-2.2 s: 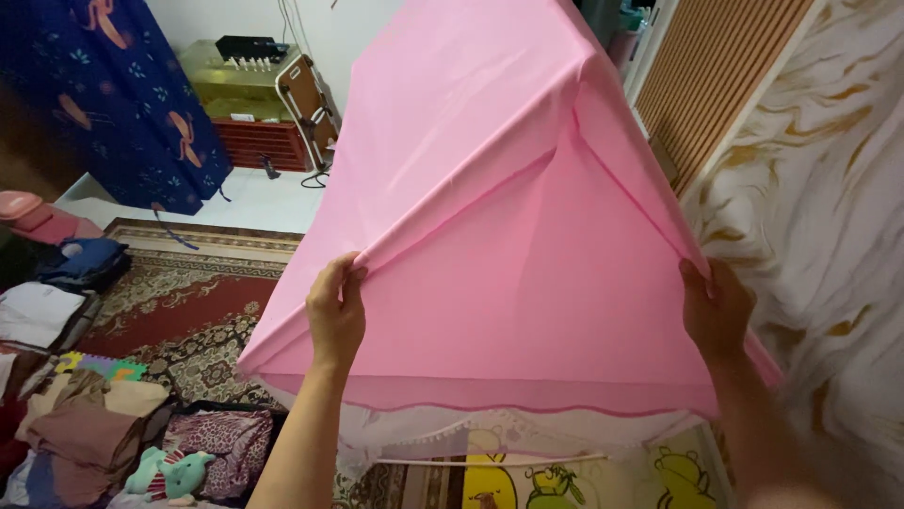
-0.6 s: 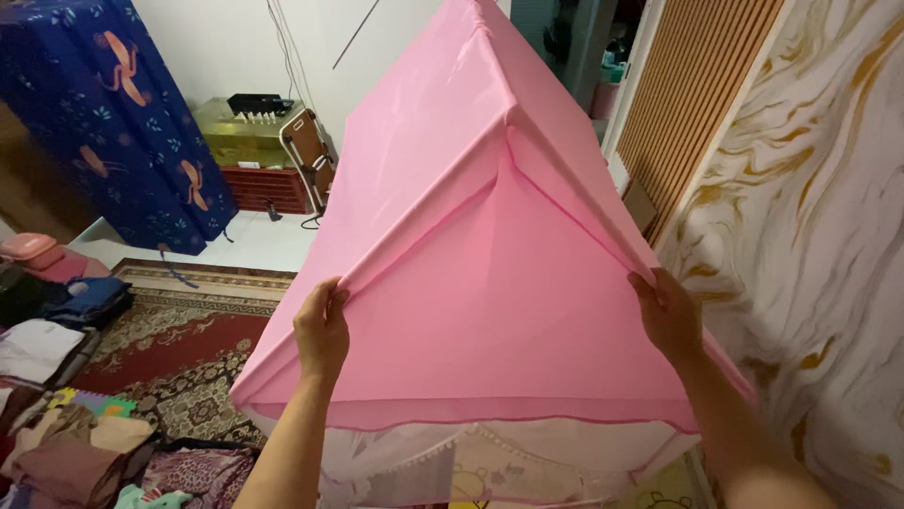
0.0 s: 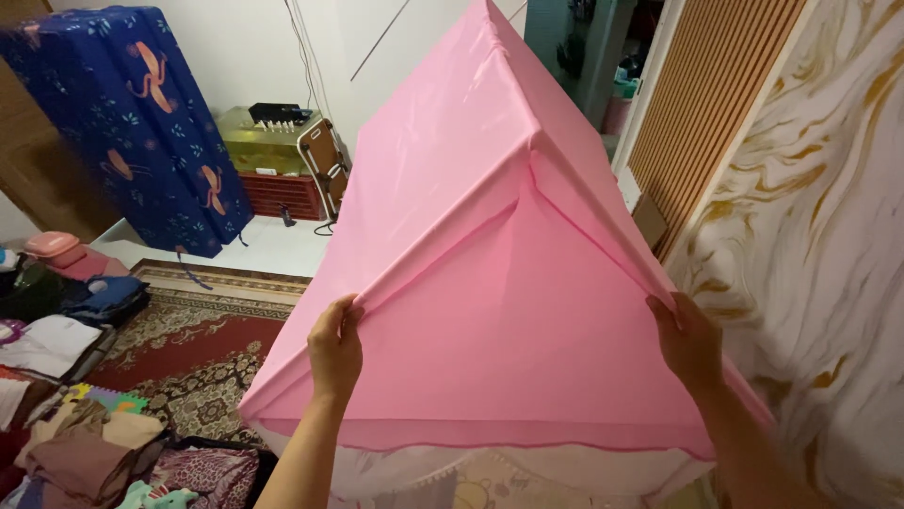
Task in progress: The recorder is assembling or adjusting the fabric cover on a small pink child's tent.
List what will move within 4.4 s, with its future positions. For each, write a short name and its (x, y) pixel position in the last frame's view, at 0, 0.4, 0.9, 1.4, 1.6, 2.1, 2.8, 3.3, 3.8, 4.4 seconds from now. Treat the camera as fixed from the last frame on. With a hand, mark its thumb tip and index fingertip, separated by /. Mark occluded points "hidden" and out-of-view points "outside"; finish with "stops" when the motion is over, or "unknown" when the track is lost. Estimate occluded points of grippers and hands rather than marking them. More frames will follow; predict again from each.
pink child's play tent: (492, 276) (495, 281) (505, 291) (520, 309) (531, 314) (546, 325) (565, 318) (567, 308) (531, 309) (508, 335)
left hand: (356, 307)/(354, 297) (358, 313)/(355, 304) (362, 334)/(359, 324) (367, 369)/(365, 357) (371, 383)/(367, 371) (384, 404)/(384, 390) (423, 396)/(424, 381) (440, 378)/(439, 369) (387, 370)/(393, 360) (344, 413)/(342, 398)
right hand: (650, 301)/(662, 304) (657, 304)/(666, 306) (682, 321)/(687, 325) (709, 350)/(717, 356) (724, 360)/(730, 360) (743, 371)/(748, 366) (759, 348)/(769, 357) (763, 328)/(774, 329) (728, 334)/(736, 339) (691, 356)/(689, 352)

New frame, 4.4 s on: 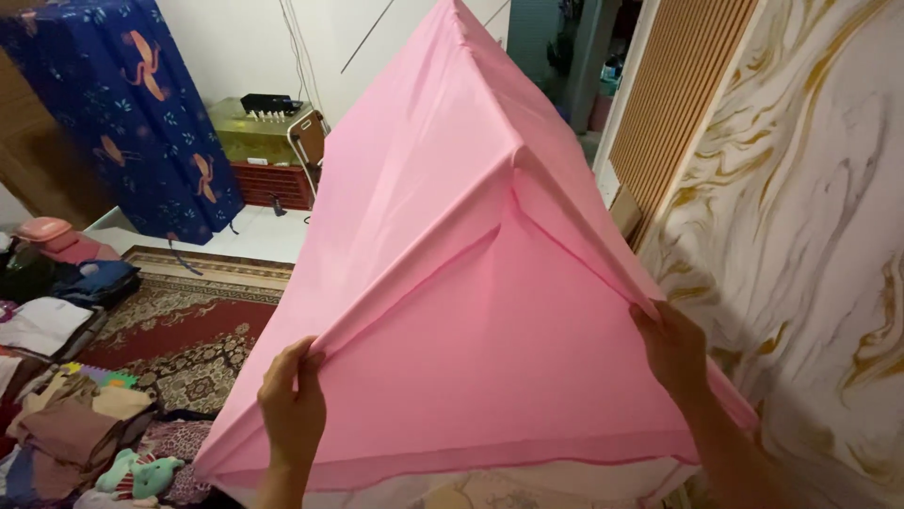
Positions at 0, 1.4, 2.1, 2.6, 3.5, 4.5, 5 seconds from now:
pink child's play tent: (466, 290) (386, 285) (352, 265) (354, 265) (379, 288) (383, 278) (376, 245)
left hand: (314, 353)/(312, 340) (237, 362)/(229, 350) (220, 311)/(215, 298) (221, 307)/(215, 294) (237, 374)/(227, 363) (235, 386)/(222, 371) (267, 348)/(254, 335)
right hand: (634, 311)/(635, 310) (530, 258)/(535, 271) (474, 224)/(480, 233) (473, 220)/(486, 235) (530, 260)/(534, 267) (533, 251)/(534, 259) (509, 213)/(510, 220)

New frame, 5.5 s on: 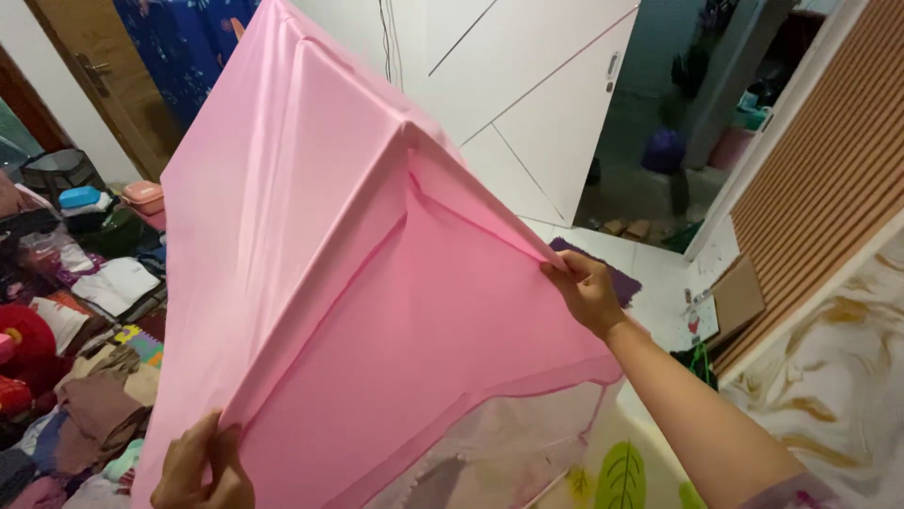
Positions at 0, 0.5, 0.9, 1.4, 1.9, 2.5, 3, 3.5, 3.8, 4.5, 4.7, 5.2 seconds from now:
pink child's play tent: (360, 290) (377, 269) (396, 255) (432, 244) (442, 231) (463, 223) (444, 222) (437, 193) (430, 179) (454, 154) (469, 151) (478, 143)
left hand: (227, 429)/(219, 417) (254, 388)/(238, 375) (285, 354)/(270, 346) (332, 350)/(316, 346) (360, 307)/(341, 306) (378, 276)/(356, 277) (373, 268)/(355, 270) (373, 254)/(362, 261) (373, 243)/(362, 248) (407, 204)/(395, 212) (429, 189)/(414, 200) (455, 176)/(442, 185)
right hand: (544, 267)/(545, 274) (521, 230)/(522, 235) (512, 208)/(511, 213) (519, 194)/(519, 199) (516, 182)/(517, 189) (539, 191)/(532, 175) (538, 183)/(520, 168) (526, 166)/(511, 156) (516, 159)/(502, 148) (511, 137)/(503, 128) (513, 134)/(505, 126) (510, 128)/(502, 119)

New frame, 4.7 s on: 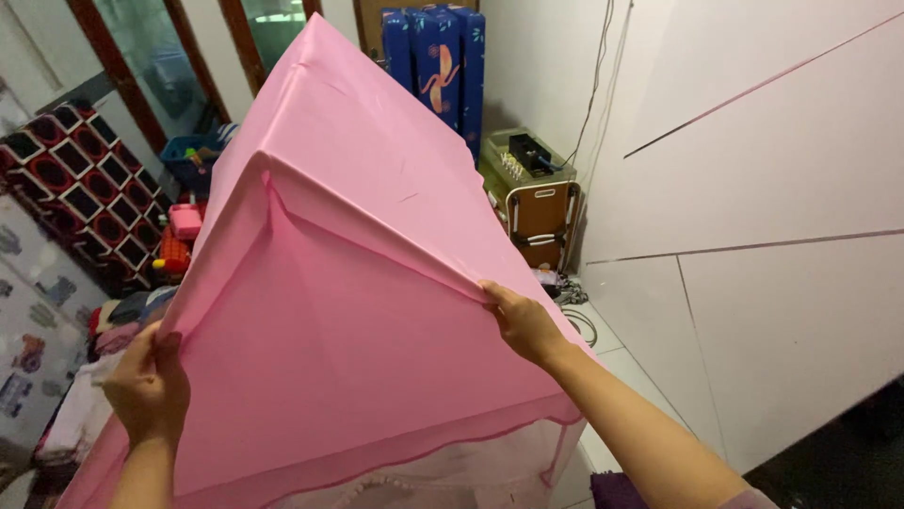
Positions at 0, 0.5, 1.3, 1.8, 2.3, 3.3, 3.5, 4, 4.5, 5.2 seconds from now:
pink child's play tent: (339, 297) (375, 292) (386, 244) (440, 258) (516, 288) (639, 329) (672, 333) (752, 358) (544, 361) (617, 362)
left hand: (173, 325)/(168, 324) (221, 330)/(208, 328) (269, 278)/(255, 278) (330, 298)/(313, 293) (431, 346)/(408, 341) (551, 391)/(529, 387) (595, 423)/(574, 420) (729, 491)/(700, 483) outside outside
right hand: (491, 305)/(482, 284) (516, 289)/(507, 268) (513, 244)/(506, 225) (569, 250)/(565, 235) (640, 259)/(634, 246) (701, 248)/(700, 215) (708, 248)/(702, 237) (766, 263)/(765, 256) (806, 282)/(823, 228) (867, 268)/(903, 187)

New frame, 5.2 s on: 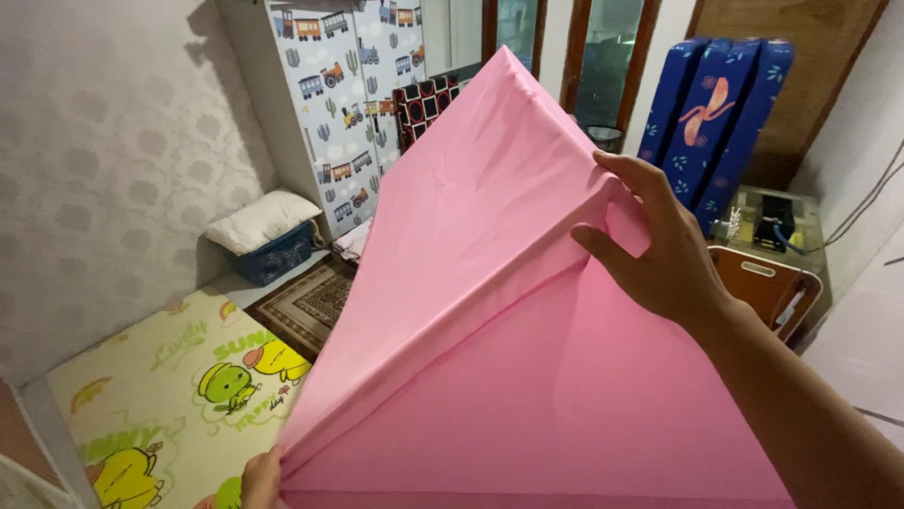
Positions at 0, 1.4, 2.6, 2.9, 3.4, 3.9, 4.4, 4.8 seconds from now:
pink child's play tent: (523, 322) (520, 325) (445, 320) (413, 317) (376, 321) (343, 326) (355, 330) (349, 315)
left hand: (281, 441)/(287, 451) (263, 495)/(261, 462) outside outside outside outside (175, 447)/(153, 430) (273, 390)/(246, 366)
right hand: (577, 233)/(605, 157) (551, 234)/(575, 201) (463, 233)/(487, 200) (418, 227)/(435, 189) (391, 215)/(397, 181) (371, 210)/(373, 179) (384, 203)/(383, 168) (391, 195)/(384, 160)

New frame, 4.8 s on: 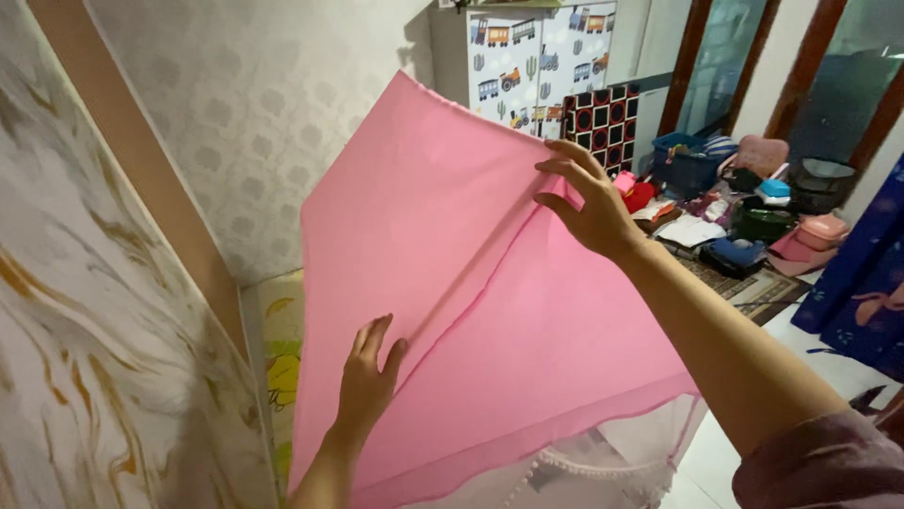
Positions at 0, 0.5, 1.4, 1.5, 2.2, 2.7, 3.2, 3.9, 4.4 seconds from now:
pink child's play tent: (473, 311) (473, 311) (473, 311) (473, 311) (473, 311) (481, 305) (464, 308) (450, 295) (420, 291)
left hand: (404, 341)/(389, 316) (421, 346)/(422, 325) (528, 256)/(526, 210) (554, 230)/(558, 179) (556, 182)/(570, 148) (566, 173)/(581, 143) (567, 173)/(581, 135) (492, 175)/(508, 136) (454, 161)/(467, 126)
right hand: (537, 201)/(538, 169) (633, 205)/(609, 175) (699, 297)/(710, 256) (700, 296)/(707, 253) (711, 299)/(708, 259) (700, 318)/(679, 291) (701, 335)/(713, 335) (665, 312)/(668, 314) (622, 291)/(625, 292)

